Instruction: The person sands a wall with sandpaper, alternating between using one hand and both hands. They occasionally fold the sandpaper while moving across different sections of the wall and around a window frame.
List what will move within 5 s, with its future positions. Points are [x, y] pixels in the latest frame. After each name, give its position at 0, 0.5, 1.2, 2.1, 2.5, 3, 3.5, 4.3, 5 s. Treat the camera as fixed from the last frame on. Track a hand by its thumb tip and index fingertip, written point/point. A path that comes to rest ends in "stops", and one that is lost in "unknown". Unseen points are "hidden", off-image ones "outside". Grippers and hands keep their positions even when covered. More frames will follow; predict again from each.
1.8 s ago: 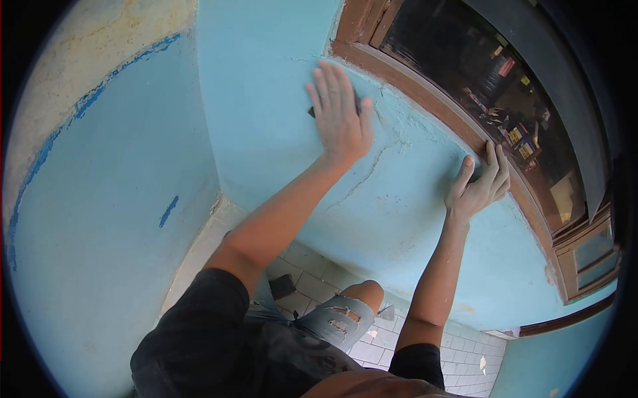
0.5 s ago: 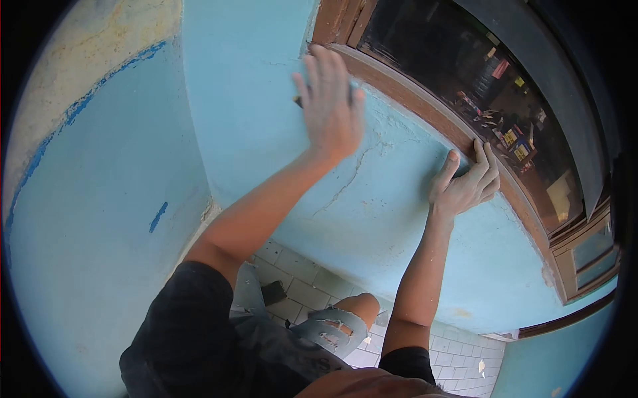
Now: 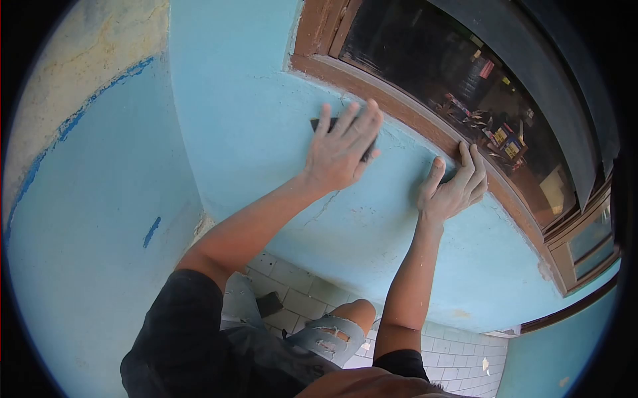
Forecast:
folded black sandpaper: [345, 137] [361, 141] [301, 113] [303, 112] [244, 99] [264, 112] [319, 162] [283, 142] [246, 125]
left hand: [374, 143]/[370, 105] [398, 156]/[394, 118] [325, 119]/[307, 92] [324, 126]/[322, 98] [300, 110]/[288, 83] [295, 117]/[273, 94] [333, 187]/[332, 158] [299, 156]/[297, 126] [271, 129]/[251, 107]
right hand: [439, 155]/[464, 144] [437, 153]/[466, 143] [433, 159]/[464, 143] [434, 156]/[466, 144] [431, 159]/[465, 144] [424, 162]/[462, 147] stops

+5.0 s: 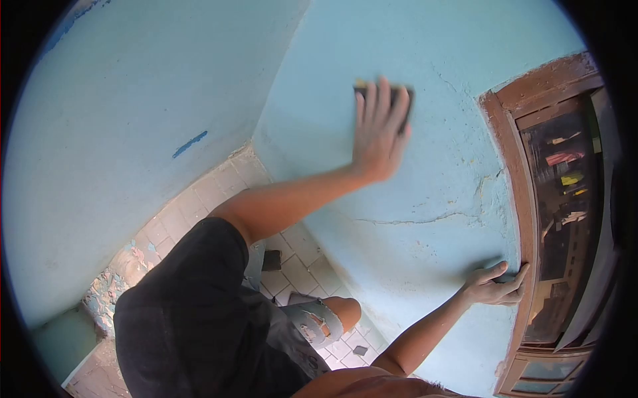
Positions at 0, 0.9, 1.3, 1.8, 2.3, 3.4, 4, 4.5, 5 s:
folded black sandpaper: [384, 105] [417, 175] [426, 194] [407, 196] [398, 189] [411, 198] [374, 215] [399, 198] [357, 210]
left hand: [407, 128]/[401, 91] [417, 199]/[435, 173] [427, 218]/[443, 191] [400, 215]/[422, 204] [397, 207]/[418, 195] [411, 216]/[433, 210] [370, 230]/[387, 225] [399, 219]/[418, 205] [355, 205]/[363, 198]

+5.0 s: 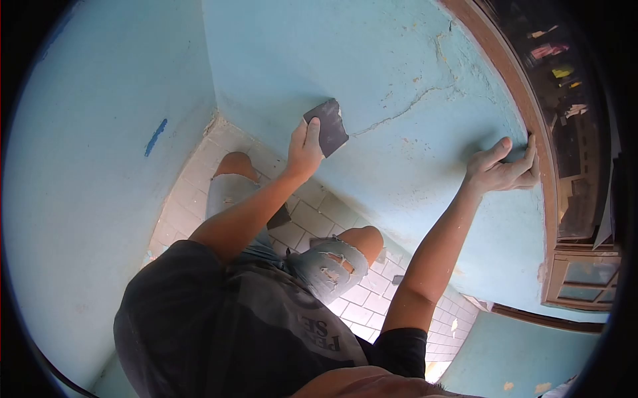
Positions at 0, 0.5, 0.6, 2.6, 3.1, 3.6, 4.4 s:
folded black sandpaper: [326, 126] [342, 131] [354, 137] hidden [432, 93] [392, 111] [432, 81]
left hand: [321, 122]/[329, 113] [333, 115]/[347, 105] [343, 123]/[358, 111] unknown
right hand: [507, 136]/[534, 138] [322, 150]/[365, 112] [323, 153]/[372, 122] unknown

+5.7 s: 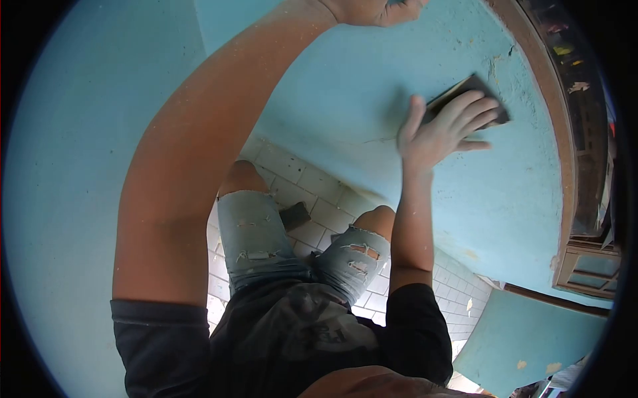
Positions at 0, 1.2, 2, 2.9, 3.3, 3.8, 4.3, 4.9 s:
folded black sandpaper: [469, 106] [356, 136] [456, 117] [344, 120] [404, 113] [383, 95] [397, 110] [380, 80]
left hand: outside outside outside [371, 126]/[337, 82] [429, 128]/[411, 91] [410, 104]/[378, 66] [417, 122]/[397, 78] [414, 95]/[368, 46]
right hand: [412, 93]/[473, 92] [332, 157]/[352, 133] [459, 121]/[479, 116] [513, 165]/[554, 142] [534, 122]/[569, 123] [549, 111]/[569, 120] [553, 118]/[568, 124] [547, 123]/[567, 125]

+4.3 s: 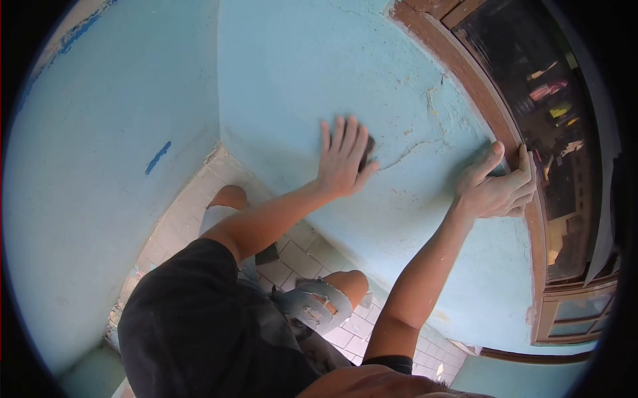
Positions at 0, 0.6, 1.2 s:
folded black sandpaper: [355, 150] [341, 122] [275, 55]
left hand: [374, 163]/[356, 122] [369, 137]/[335, 94] [325, 72]/[278, 56]

